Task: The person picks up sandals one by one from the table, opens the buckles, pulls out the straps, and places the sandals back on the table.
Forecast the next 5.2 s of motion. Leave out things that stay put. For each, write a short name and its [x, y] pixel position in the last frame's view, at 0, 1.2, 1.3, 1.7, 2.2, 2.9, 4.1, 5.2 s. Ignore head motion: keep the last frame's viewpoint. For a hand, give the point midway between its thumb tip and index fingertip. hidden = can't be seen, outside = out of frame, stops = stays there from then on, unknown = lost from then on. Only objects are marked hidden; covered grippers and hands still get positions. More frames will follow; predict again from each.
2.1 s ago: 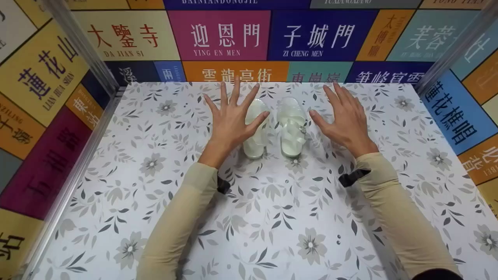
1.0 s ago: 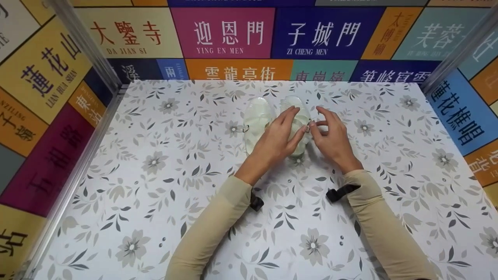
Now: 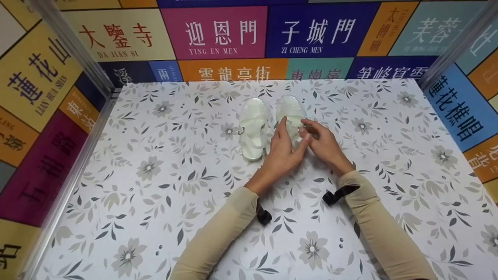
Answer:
pale green buckled sandal: [292, 125] [294, 127] [294, 128] [293, 135] [292, 150] [293, 158] stops
left hand: [300, 123] [306, 132] [306, 134] [305, 145] [304, 160] [305, 158] [310, 163] [310, 163]
right hand: [304, 121] [307, 130] [307, 132] [307, 142] [308, 155] [310, 159] [315, 163] [314, 165]

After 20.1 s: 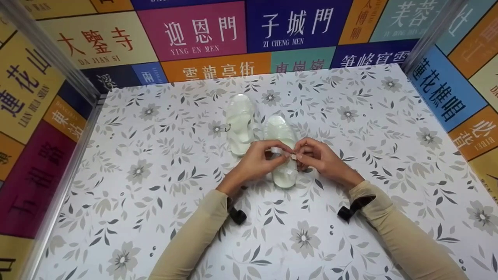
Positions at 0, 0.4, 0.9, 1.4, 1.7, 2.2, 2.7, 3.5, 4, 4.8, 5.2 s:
pale green buckled sandal: [282, 151] [281, 151] [282, 151] [282, 151] [283, 151] [282, 150] [282, 145] [281, 116] stops
left hand: [295, 152] [293, 152] [291, 151] [290, 140] [286, 136] [283, 145] [286, 141] [285, 112] [287, 112] [235, 96] [227, 109]
right hand: [299, 152] [297, 152] [299, 152] [300, 152] [297, 154] [296, 151] [295, 148] [294, 112] [293, 111] [268, 109] [259, 118]

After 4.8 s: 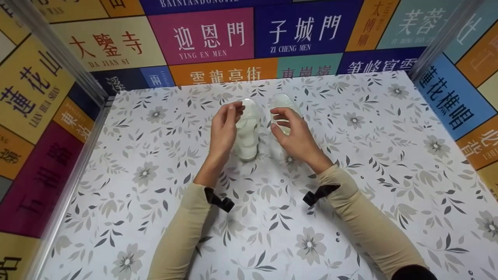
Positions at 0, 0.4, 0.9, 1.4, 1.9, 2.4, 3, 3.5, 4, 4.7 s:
pale green buckled sandal: [247, 130] [247, 130] [247, 130] [256, 138] [261, 148] stops
left hand: [243, 101] [234, 113] [240, 120] [248, 126] [252, 135] [249, 137] [249, 155] [252, 154] [253, 152] [258, 151]
right hand: [275, 114] [265, 122] [259, 128] [267, 141] [270, 153] [272, 147] [250, 154] [256, 152] [256, 150] [261, 152]

